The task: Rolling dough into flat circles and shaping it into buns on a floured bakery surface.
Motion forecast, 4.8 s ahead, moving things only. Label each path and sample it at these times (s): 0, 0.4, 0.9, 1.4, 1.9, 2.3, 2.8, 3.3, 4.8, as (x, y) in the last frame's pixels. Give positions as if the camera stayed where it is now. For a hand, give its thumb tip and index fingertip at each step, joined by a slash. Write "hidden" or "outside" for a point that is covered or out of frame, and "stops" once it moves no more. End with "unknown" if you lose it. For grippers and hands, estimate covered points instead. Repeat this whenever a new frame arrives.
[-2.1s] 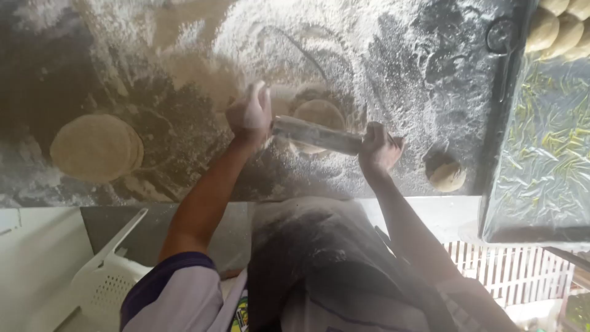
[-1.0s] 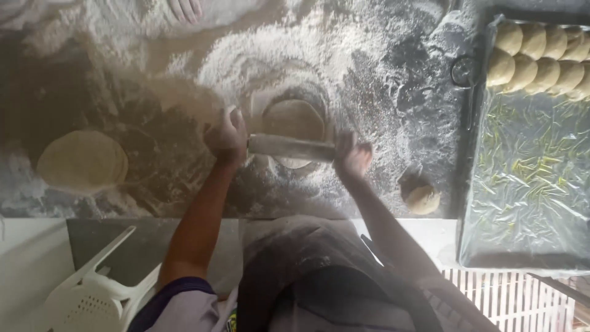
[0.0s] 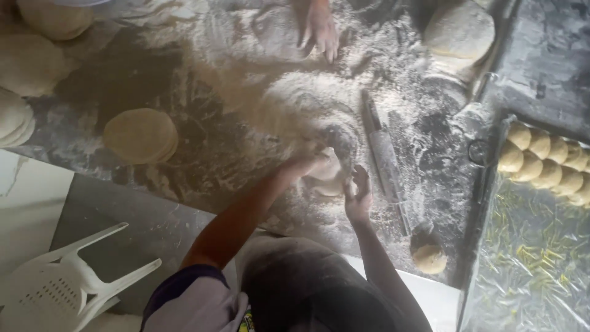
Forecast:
flat dough circle: (327, 172) (155, 152) (92, 130) (80, 114) (80, 114) (91, 130) (105, 133) (83, 85) outside
stack of flat dough circles: (141, 136) (141, 136) (141, 136) (141, 136) (141, 136) (134, 133) (151, 139) (143, 100) outside
left hand: (330, 160)/(327, 149) (177, 146)/(191, 138) (91, 125)/(92, 121) (108, 105)/(88, 84) (69, 129)/(67, 129) (83, 126)/(99, 134) (92, 111)/(127, 120) (134, 101)/(137, 80) (1, 74)/outside
right hand: (342, 182)/(354, 167) (217, 145)/(208, 138) (150, 155)/(154, 146) (295, 154)/(305, 137) (312, 163)/(313, 152) (127, 119)/(127, 94) (150, 112)/(151, 102) (153, 86)/(145, 74) (58, 73)/(82, 70)

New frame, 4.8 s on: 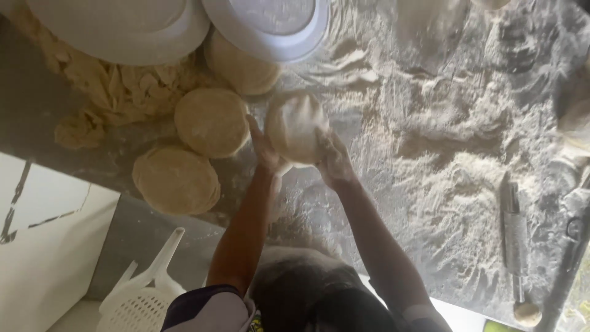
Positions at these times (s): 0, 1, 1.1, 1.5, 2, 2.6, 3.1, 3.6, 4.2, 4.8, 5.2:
flat dough circle: (296, 124) (371, 31) (375, 31) (380, 39) (380, 39) hidden hidden hidden hidden hidden hidden
stack of flat dough circles: (297, 128) (360, 48) (360, 50) (300, 75) stops
round dough piece: (527, 314) (527, 314) (527, 314) (527, 314) (527, 314) outside (484, 324) hidden hidden (415, 201) (409, 212)
left hand: (243, 116)/(273, 103) (326, 41)/(320, 40) (324, 41)/(323, 39) (348, 79)/(354, 53) (358, 121)/(343, 96) (393, 265)/(408, 233) (417, 218)/(418, 198) (488, 220)/(491, 215) (432, 190)/(436, 194) (410, 188)/(408, 182) (383, 182)/(372, 176)
right hand: (323, 132)/(311, 120) (361, 67)/(353, 69) (365, 69)/(352, 65) (354, 90)/(367, 71) (374, 170)/(383, 157) (510, 323)/(514, 331) (484, 312)/(480, 321) (475, 220)/(473, 215) (455, 192)/(443, 181) (435, 189)/(428, 187) (396, 229)/(419, 214)

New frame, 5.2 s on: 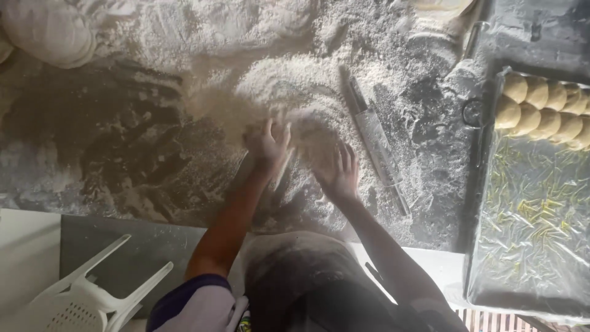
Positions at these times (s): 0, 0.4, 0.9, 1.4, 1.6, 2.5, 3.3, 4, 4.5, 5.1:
metal rolling pin: (376, 146) (376, 146) (376, 146) (376, 146) (376, 146) (399, 140) (401, 134) (399, 135) (396, 136) (392, 135)
round dough piece: (313, 148) (285, 125) (298, 137) (332, 180) (319, 178) (315, 169) (317, 170) (324, 187) (332, 186) (328, 167)
left hand: (281, 125)/(270, 123) (273, 122)/(266, 113) (308, 130)/(289, 119) (326, 173)/(320, 161) (332, 186)/(328, 163) (331, 191)/(328, 177) (326, 171)/(322, 153) (344, 197)/(335, 190) (356, 194)/(346, 185) (348, 186)/(342, 155)
right hand: (308, 170)/(328, 146) (300, 104)/(309, 95) (313, 124)/(305, 127) (340, 178)/(336, 162) (380, 153)/(404, 140) (390, 170)/(396, 173) (389, 169)/(407, 167) (389, 167)/(404, 164) (389, 167)/(402, 162) (383, 170)/(401, 165)

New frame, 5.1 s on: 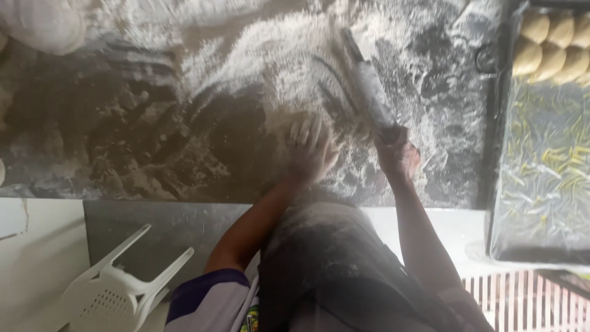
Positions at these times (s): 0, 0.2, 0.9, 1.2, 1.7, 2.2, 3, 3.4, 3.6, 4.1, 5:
metal rolling pin: (373, 95) (339, 111) (311, 129) (314, 150) (307, 129) (302, 107) (308, 105) (338, 136) (366, 118) (356, 104) (356, 104)
round dough piece: (311, 140) (312, 145) (306, 128) (306, 128) (306, 128) (306, 128) (306, 128) (306, 128) (303, 133) (284, 133) (129, 138)
left hand: (336, 158)/(326, 125) (337, 158)/(334, 132) (261, 87)/(254, 89) (263, 110)/(260, 112) (255, 80)/(246, 80) (248, 71)/(237, 67) (250, 79)/(241, 76) (270, 109)/(266, 105) (286, 113)/(279, 117) (271, 116)/(279, 113) (199, 163)/(184, 146)
right hand: (375, 136)/(395, 128) (357, 142)/(369, 136) (367, 111)/(362, 121) (367, 131)/(362, 134) (361, 110)/(359, 119) (355, 100)/(358, 96) (363, 85)/(364, 82) (375, 148)/(378, 147) (396, 146)/(399, 151) (308, 136)/(286, 146) (233, 125)/(231, 107)

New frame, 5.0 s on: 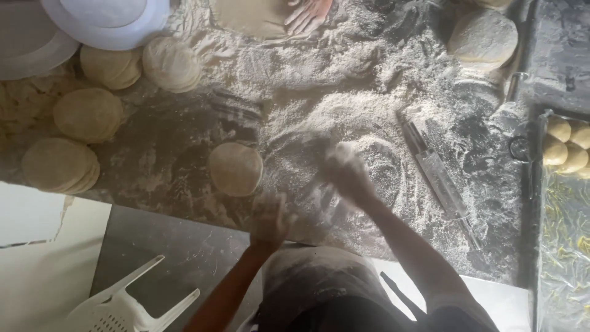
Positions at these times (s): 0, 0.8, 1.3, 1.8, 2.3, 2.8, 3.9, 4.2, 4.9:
small dough ball: hidden hidden outside outside outside (513, 189) (359, 155) (368, 152) (446, 158)
left hand: (291, 212)/(279, 194) (285, 103)/(266, 94) (370, 202)/(351, 185) (356, 221)/(349, 205) (425, 173)/(426, 161) (475, 170)/(469, 161) (330, 144)/(352, 141) (372, 149)/(371, 142) (395, 157)/(393, 129)
right hand: (325, 180)/(322, 164) (482, 202)/(491, 196) outside outside outside (513, 182)/(519, 174) (345, 138)/(352, 129) (350, 145)/(353, 137) (455, 151)/(439, 144)

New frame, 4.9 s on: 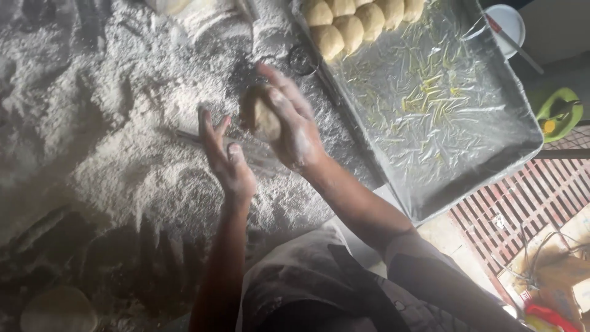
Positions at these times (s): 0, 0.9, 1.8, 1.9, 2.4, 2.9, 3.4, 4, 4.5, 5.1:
small dough ball: hidden (400, 29) (357, 103) (340, 108) (200, 153) (183, 195) (166, 173) (189, 190) (350, 97) (285, 131)
left hand: (227, 143)/(208, 111) (162, 230)/(153, 234) (337, 86)/(343, 70) (320, 104)/(329, 82) (187, 141)/(193, 122) (156, 180)/(184, 163) (145, 171)/(163, 153) (160, 185)/(148, 157) (261, 124)/(261, 113) (264, 137)/(251, 132)
right hand: (270, 97)/(256, 97) (392, 8)/(402, 8) (360, 92)/(369, 73) (343, 94)/(340, 83) (213, 127)/(199, 123) (176, 171)/(179, 165) (136, 181)/(130, 164) (190, 166)/(175, 169) (336, 99)/(352, 76) (371, 23)/(388, 6)

